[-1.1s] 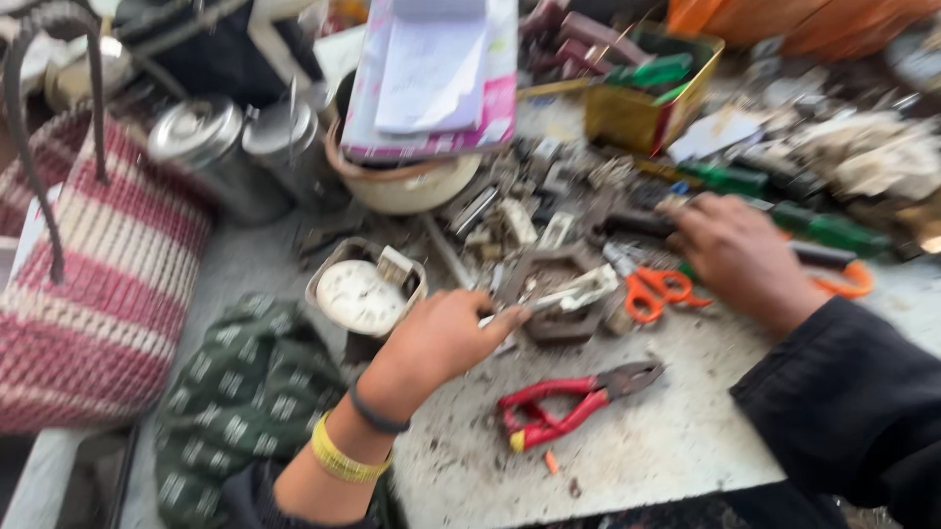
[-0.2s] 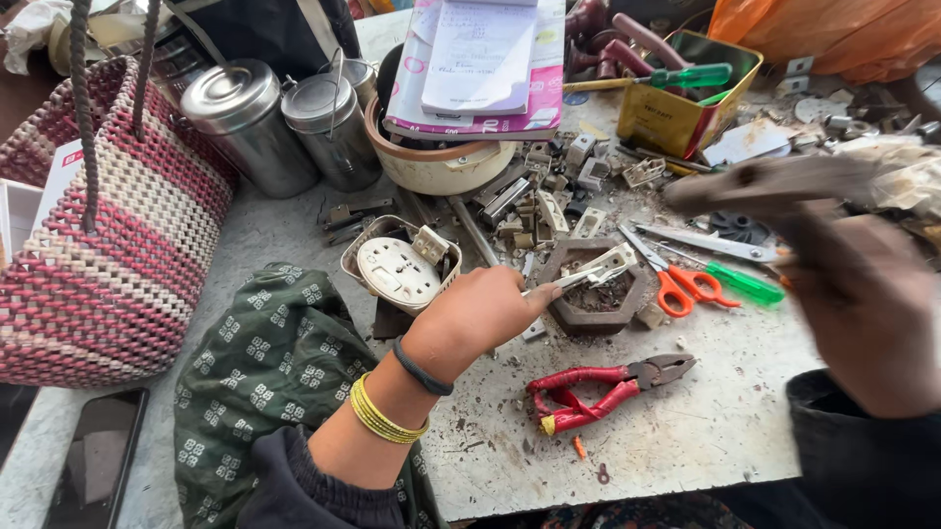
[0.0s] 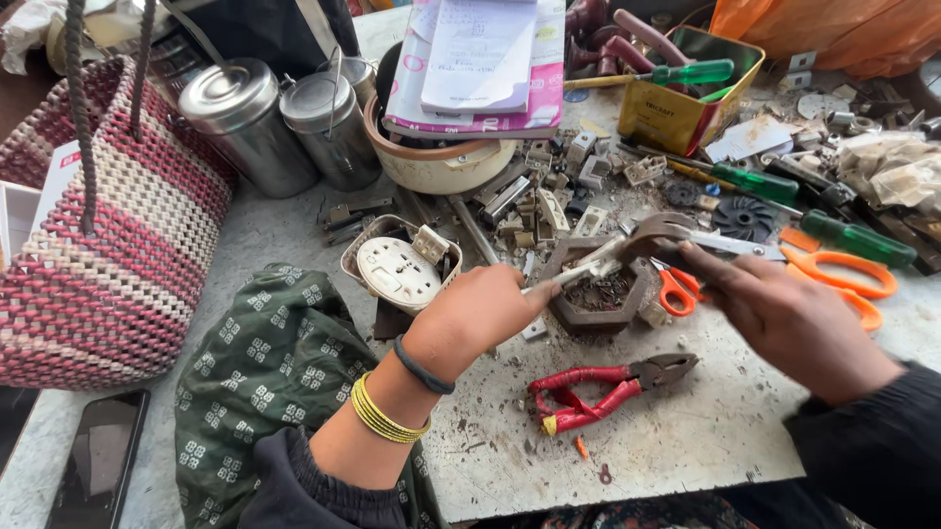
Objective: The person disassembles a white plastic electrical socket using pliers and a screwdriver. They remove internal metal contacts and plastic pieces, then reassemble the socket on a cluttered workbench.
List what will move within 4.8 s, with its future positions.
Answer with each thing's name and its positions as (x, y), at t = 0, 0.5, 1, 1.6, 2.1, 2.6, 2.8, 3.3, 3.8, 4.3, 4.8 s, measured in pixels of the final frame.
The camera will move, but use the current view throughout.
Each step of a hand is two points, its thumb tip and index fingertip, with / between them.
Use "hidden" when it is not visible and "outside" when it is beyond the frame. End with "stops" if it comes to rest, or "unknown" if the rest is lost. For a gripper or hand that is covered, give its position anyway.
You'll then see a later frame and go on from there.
claw hammer with dark handle: (713, 270) (714, 265) (746, 228) (705, 208) (694, 237) (808, 200) (696, 251) (711, 217) (721, 212) (766, 231) (766, 231)
slim metal tweezer pliers: (556, 282) (550, 279) (549, 279) (552, 282) (560, 269) (562, 267) (560, 268) (563, 269) (554, 280) (558, 291) (541, 243)
white plastic socket piece: (601, 263) (599, 254) (601, 252) (608, 257) (603, 239) (602, 238) (598, 234) (593, 227) (593, 227) (601, 241) (639, 235)
left hand: (556, 289)/(512, 310) (551, 283)/(510, 310) (550, 282)/(508, 312) (552, 288)/(510, 303) (551, 277)/(513, 319) (552, 276)/(515, 322) (553, 275)/(517, 321) (554, 278)/(516, 320) (551, 296)/(511, 305) (537, 313)/(523, 298) (526, 278)/(523, 258)
right hand: (743, 282)/(722, 255) (734, 286)/(716, 248) (744, 268)/(714, 211) (695, 253)/(699, 185) (692, 274)/(682, 205) (746, 248)/(766, 168) (706, 292)/(685, 234) (712, 272)/(699, 214) (722, 241)/(701, 196) (622, 245)/(607, 222) (658, 249)/(654, 225)

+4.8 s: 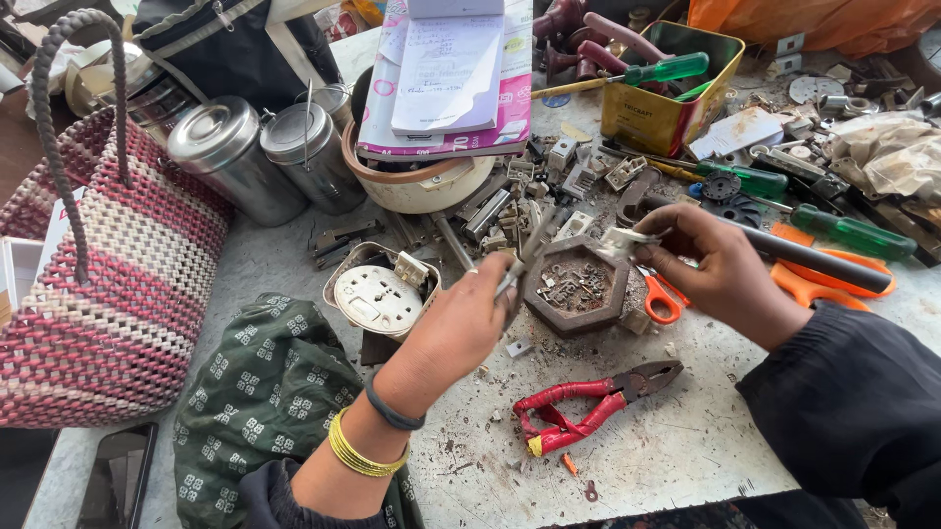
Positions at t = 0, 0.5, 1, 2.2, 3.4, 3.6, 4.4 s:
slim metal tweezer pliers: (523, 257) (560, 290) (579, 299) (556, 287) (579, 328) (578, 333) (563, 269)
white plastic socket piece: (625, 241) (608, 254) (613, 261) (631, 263) (618, 299) (620, 298) (620, 240)
left hand: (509, 293)/(507, 273) (535, 324)/(540, 290) (552, 339)/(557, 299) (533, 321)/(545, 285) (580, 356)/(580, 308) (581, 364)/(578, 315) (563, 291)/(529, 285)
right hand: (646, 254)/(641, 230) (635, 261)/(624, 240) (636, 256)/(620, 243) (651, 260)/(640, 238) (614, 300)/(609, 286) (625, 298)/(621, 284) (672, 258)/(668, 195)

